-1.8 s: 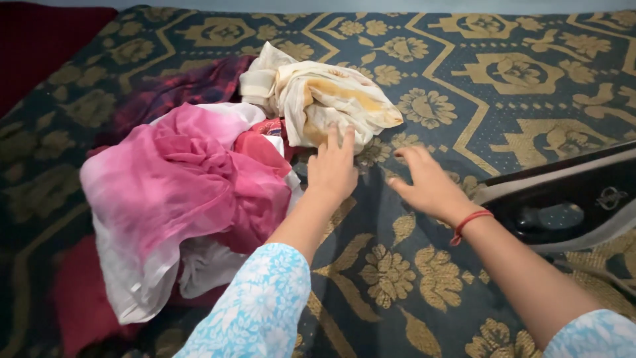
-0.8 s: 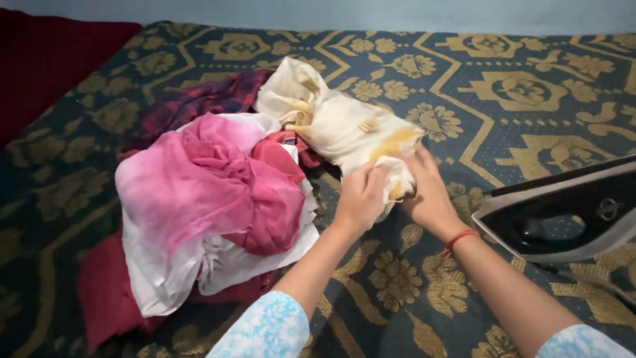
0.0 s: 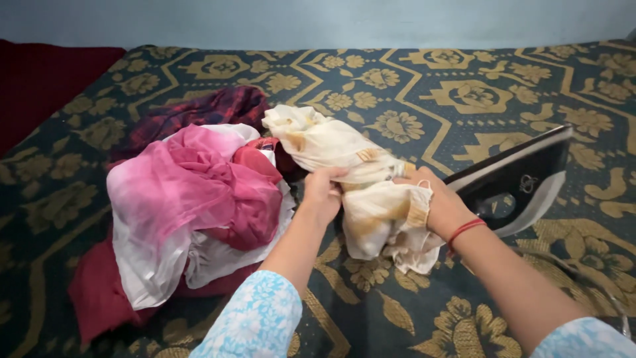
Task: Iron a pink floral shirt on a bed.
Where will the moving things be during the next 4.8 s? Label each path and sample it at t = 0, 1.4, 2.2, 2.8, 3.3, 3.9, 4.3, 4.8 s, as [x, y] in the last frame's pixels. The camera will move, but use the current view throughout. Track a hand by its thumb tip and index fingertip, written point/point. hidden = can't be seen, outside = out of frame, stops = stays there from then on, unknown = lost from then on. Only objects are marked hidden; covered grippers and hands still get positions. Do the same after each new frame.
cream and yellow scarf: [358, 177] [379, 108] [390, 164] [383, 165] [389, 178] [366, 176] [373, 173] [369, 133]
left hand: [343, 168]/[344, 158] [332, 172]/[333, 163] [344, 146]/[361, 144] [357, 183]/[360, 149] [366, 156]/[370, 151] [319, 140]/[337, 134] [334, 163]/[339, 148] [319, 160]/[316, 149]
right hand: [395, 201]/[389, 193] [421, 155]/[429, 117] [402, 163]/[401, 154] [398, 147]/[407, 130] [383, 162]/[395, 170] [388, 216]/[386, 182] [408, 192]/[409, 172] [399, 169]/[400, 155]

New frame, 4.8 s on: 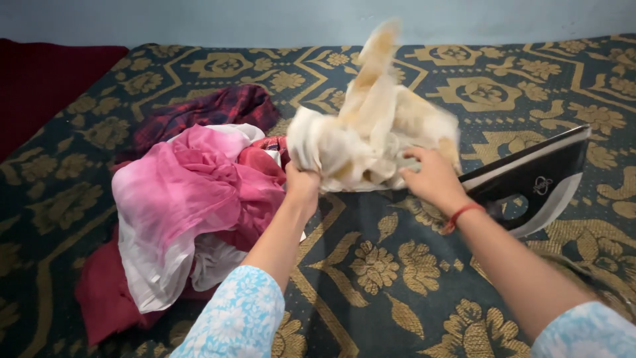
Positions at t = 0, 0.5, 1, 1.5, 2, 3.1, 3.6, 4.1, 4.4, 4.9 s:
cream and yellow scarf: [373, 134] [387, 144] [397, 141] [398, 144] [404, 145] [421, 149] [421, 149] [415, 145] [405, 149] [396, 156]
black clothes iron: [527, 187] [527, 187] [527, 187] [550, 171] [535, 183] [617, 174] [631, 174] outside stops
left hand: [322, 162]/[319, 151] [339, 197]/[345, 192] [372, 170]/[383, 158] [401, 187]/[410, 183] [442, 184]/[446, 183] [535, 170]/[540, 166] [530, 179]/[536, 174] [478, 179]/[484, 168] [419, 183]/[424, 172] [367, 176]/[366, 168]
right hand: [404, 171]/[405, 156] [417, 176]/[412, 165] [428, 181]/[425, 167] [496, 182]/[498, 154] [519, 178]/[610, 164] [603, 179]/outside [619, 183]/outside [550, 179]/[612, 138] [488, 174]/[506, 142] [428, 187]/[434, 171]

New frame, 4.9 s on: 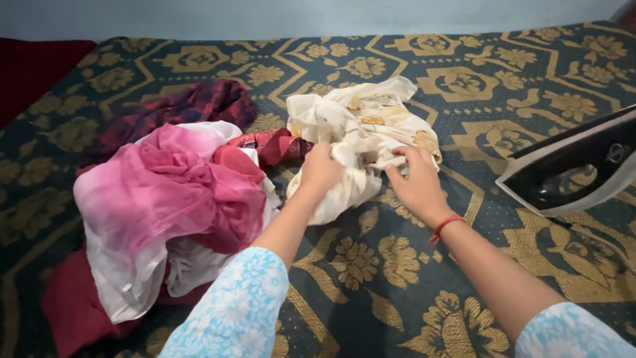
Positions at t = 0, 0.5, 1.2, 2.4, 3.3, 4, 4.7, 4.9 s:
cream and yellow scarf: [360, 139] [365, 170] [363, 163] [371, 148] [373, 143] [390, 117] [362, 145] [366, 144]
left hand: [333, 160]/[333, 152] [364, 172]/[381, 175] [368, 202]/[365, 180] [362, 170]/[357, 143] [318, 113]/[351, 110] [294, 124]/[332, 117] [266, 133]/[285, 123] [272, 133]/[283, 126]
right hand: [389, 168]/[395, 152] [390, 146]/[376, 153] [429, 129]/[430, 104] [427, 141]/[437, 138] [410, 189]/[419, 149] [430, 114]/[442, 97] [407, 179]/[412, 150] [408, 192]/[405, 157]

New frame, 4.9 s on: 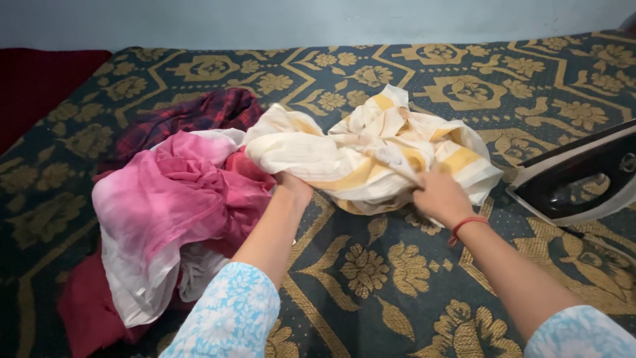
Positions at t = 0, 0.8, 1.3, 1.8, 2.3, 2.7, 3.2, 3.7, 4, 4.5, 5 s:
cream and yellow scarf: [373, 151] [394, 156] [390, 147] [385, 156] [386, 150] [386, 149] [384, 149] [384, 152] [382, 150] [374, 156] [381, 158]
left hand: [279, 141]/[289, 133] [330, 180]/[310, 169] [307, 149]/[311, 136] [288, 148]/[252, 140] [335, 140]/[356, 140] [323, 129]/[347, 126] [323, 133]/[336, 124] [339, 136]/[358, 138] [320, 120]/[349, 113] [330, 143]/[351, 149] [321, 193]/[322, 148]
right hand: [415, 199]/[411, 164] [430, 199]/[438, 159] [453, 171]/[457, 152] [432, 191]/[449, 155] [385, 187]/[395, 145] [392, 167]/[389, 169] [381, 182]/[370, 167] [360, 179]/[353, 184] [392, 171]/[410, 126] [383, 160]/[384, 146] [390, 192]/[408, 144]

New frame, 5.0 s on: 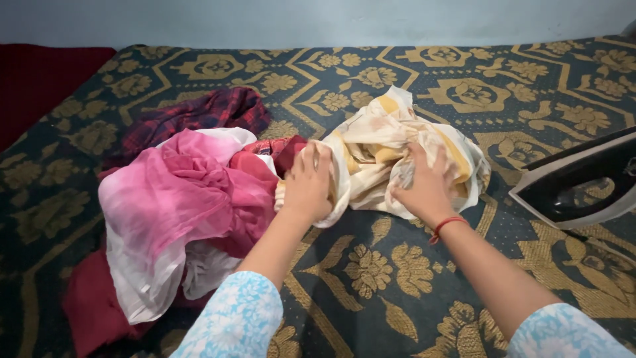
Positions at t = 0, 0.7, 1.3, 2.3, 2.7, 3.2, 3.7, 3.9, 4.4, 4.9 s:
cream and yellow scarf: [383, 159] [385, 163] [341, 159] [295, 132] [265, 141] [240, 133] [226, 129] stops
reddish-pink floral shirt: [268, 158] [268, 158] [268, 158] [268, 158] [268, 158] [268, 158] [268, 158] [268, 158] [301, 146] [288, 109]
left hand: [321, 194]/[323, 148] [349, 169]/[351, 163] [331, 150]/[332, 141] [286, 139]/[264, 130] [256, 164]/[252, 142] [242, 150]/[241, 131] [327, 167]/[331, 145] [300, 189]/[300, 171] [270, 161]/[259, 143] [302, 153]/[305, 144]
right hand: [391, 194]/[410, 146] [380, 176]/[378, 168] [361, 205]/[378, 159] [361, 183]/[368, 171] [351, 190]/[352, 186] [350, 190]/[352, 186] [343, 194]/[344, 188] [345, 194]/[346, 189] [343, 191]/[344, 189] [325, 188]/[336, 157]

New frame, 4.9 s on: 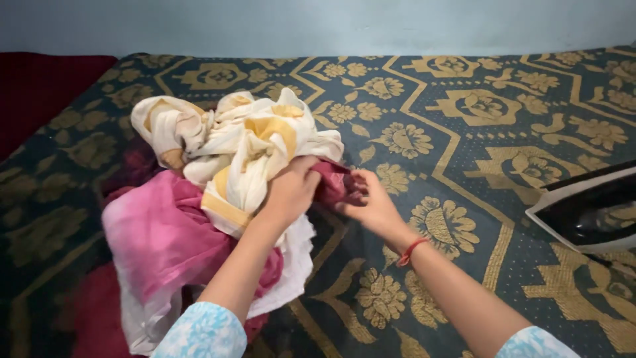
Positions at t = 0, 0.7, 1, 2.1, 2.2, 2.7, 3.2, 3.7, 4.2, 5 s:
cream and yellow scarf: [238, 147] [242, 141] [243, 143] [258, 166] [256, 165] [254, 162] [248, 158] [259, 167] stops
reddish-pink floral shirt: [335, 184] [339, 176] [364, 176] [379, 208] [380, 209] [383, 208] [372, 201] [384, 201] [391, 196] [409, 195]
pink and white ombre scarf: [167, 244] [167, 238] [170, 232] [176, 256] [176, 255] [166, 252] [173, 251] [185, 259] stops
white garment: [290, 261] [282, 259] [282, 248] [306, 256] [308, 258] [275, 256] [271, 269] [295, 246] stops
left hand: [315, 170]/[318, 161] [271, 214]/[286, 157] [267, 207]/[283, 172] [298, 228]/[303, 224] [297, 227]/[300, 226] [280, 228]/[275, 226] [268, 223]/[276, 214] [354, 249]/[339, 180] [355, 182]/[355, 177] [348, 176]/[350, 170]
right hand: [337, 206]/[349, 175] [384, 156]/[378, 147] [436, 146]/[436, 134] [356, 260]/[353, 228] [355, 253]/[355, 234] [389, 215]/[376, 200] [474, 180]/[472, 178] [446, 173]/[441, 173] [438, 181]/[436, 181] [472, 193]/[462, 186]

